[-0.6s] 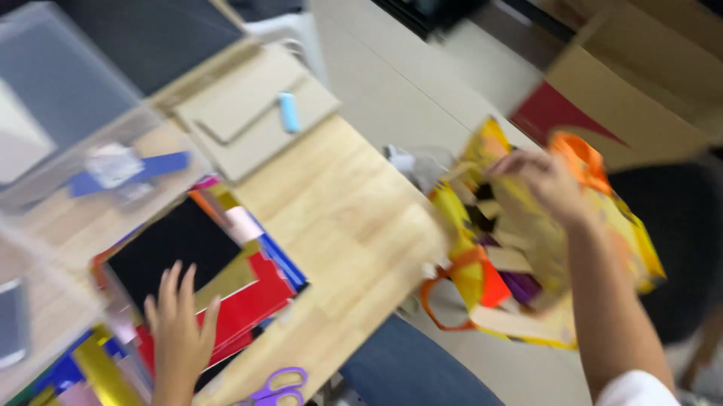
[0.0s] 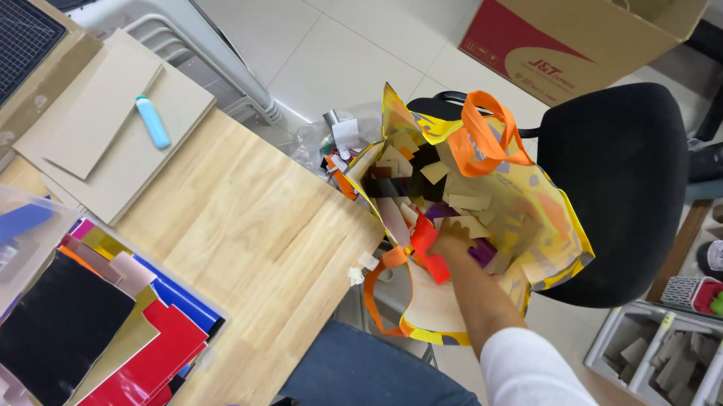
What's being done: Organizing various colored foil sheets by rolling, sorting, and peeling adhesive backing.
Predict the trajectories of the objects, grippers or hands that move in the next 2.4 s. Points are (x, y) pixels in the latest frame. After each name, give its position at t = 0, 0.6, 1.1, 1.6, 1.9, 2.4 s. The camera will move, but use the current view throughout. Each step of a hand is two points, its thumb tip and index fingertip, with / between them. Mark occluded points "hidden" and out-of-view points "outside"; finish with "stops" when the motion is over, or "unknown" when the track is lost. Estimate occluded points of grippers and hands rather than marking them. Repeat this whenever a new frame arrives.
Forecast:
yellow tote bag with orange handles: (463, 220) (463, 220) (490, 209) (506, 202) (492, 202) (480, 204)
purple foil sheet: (477, 247) (462, 233) (491, 222) (528, 208) (527, 203) (473, 210)
right hand: (422, 254)/(447, 217) (472, 235)/(479, 221) (479, 222)/(460, 221) (513, 202)/(520, 191) (490, 184)/(500, 181) (474, 216)/(473, 203)

